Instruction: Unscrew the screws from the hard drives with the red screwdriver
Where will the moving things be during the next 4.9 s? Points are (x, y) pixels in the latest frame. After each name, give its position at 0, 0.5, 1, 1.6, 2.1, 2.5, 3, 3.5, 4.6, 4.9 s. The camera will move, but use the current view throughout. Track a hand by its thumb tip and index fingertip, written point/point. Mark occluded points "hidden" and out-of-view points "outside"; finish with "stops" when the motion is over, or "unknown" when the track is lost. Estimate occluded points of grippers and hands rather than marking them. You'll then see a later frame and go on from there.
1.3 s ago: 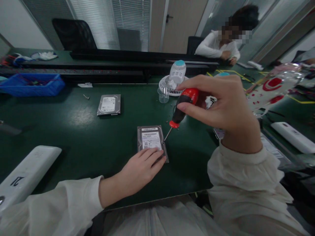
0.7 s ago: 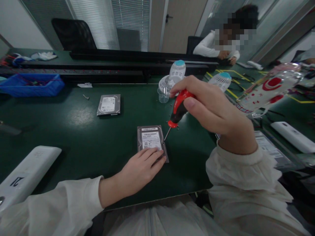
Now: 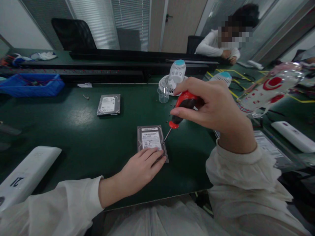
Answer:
right hand: (169, 110)/(172, 98) (176, 107)/(166, 96) (179, 106)/(164, 90) (175, 105)/(169, 94) (183, 104)/(169, 98) (173, 115)/(167, 97) (175, 111)/(166, 96) (179, 113)/(166, 98) (173, 112)/(169, 97) (171, 111)/(171, 95)

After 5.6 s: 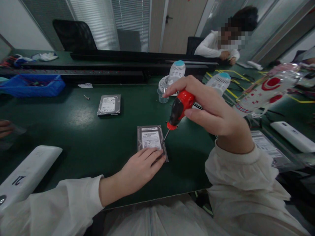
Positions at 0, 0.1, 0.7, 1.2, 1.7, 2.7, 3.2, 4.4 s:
right hand: (181, 112)/(167, 101) (179, 110)/(170, 102) (169, 108)/(174, 98) (168, 112)/(169, 97) (169, 114)/(168, 95) (176, 105)/(167, 96) (182, 110)/(165, 96) (169, 114)/(167, 102)

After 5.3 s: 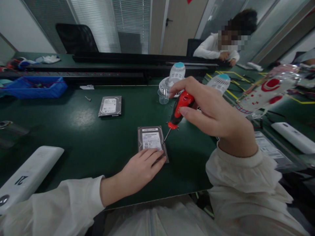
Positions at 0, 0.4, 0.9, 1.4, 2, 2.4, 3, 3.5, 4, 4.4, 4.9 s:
right hand: (177, 110)/(168, 99) (174, 110)/(166, 97) (179, 111)/(168, 99) (184, 110)/(167, 101) (174, 109)/(167, 98) (177, 108)/(166, 94) (168, 115)/(170, 99) (172, 115)/(169, 98) (178, 111)/(168, 99) (173, 115)/(167, 100) (175, 115)/(167, 104)

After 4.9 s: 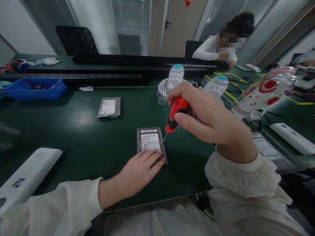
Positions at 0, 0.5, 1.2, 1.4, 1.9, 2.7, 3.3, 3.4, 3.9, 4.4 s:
right hand: (173, 117)/(165, 106) (177, 115)/(164, 105) (168, 116)/(164, 100) (173, 113)/(162, 100) (179, 113)/(166, 99) (174, 110)/(173, 99) (179, 111)/(165, 99) (179, 112)/(163, 98) (178, 113)/(166, 103) (175, 112)/(169, 105)

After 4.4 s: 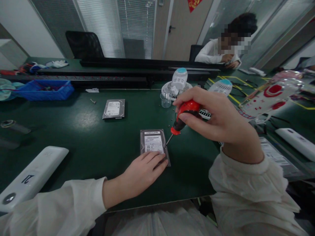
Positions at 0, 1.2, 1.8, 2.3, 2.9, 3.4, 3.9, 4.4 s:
right hand: (179, 116)/(174, 109) (178, 113)/(180, 105) (175, 114)/(169, 96) (173, 120)/(171, 105) (171, 119)/(168, 105) (171, 124)/(168, 106) (176, 120)/(166, 106) (184, 115)/(165, 103)

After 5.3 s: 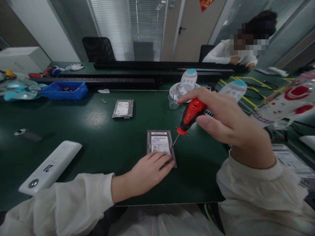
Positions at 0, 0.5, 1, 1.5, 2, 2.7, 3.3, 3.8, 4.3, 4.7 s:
right hand: (189, 117)/(180, 108) (190, 117)/(180, 112) (182, 121)/(184, 114) (181, 118)/(181, 111) (191, 114)/(180, 110) (181, 120)/(181, 107) (184, 116)/(181, 105) (191, 121)/(180, 111) (188, 121)/(177, 109) (186, 120)/(177, 109)

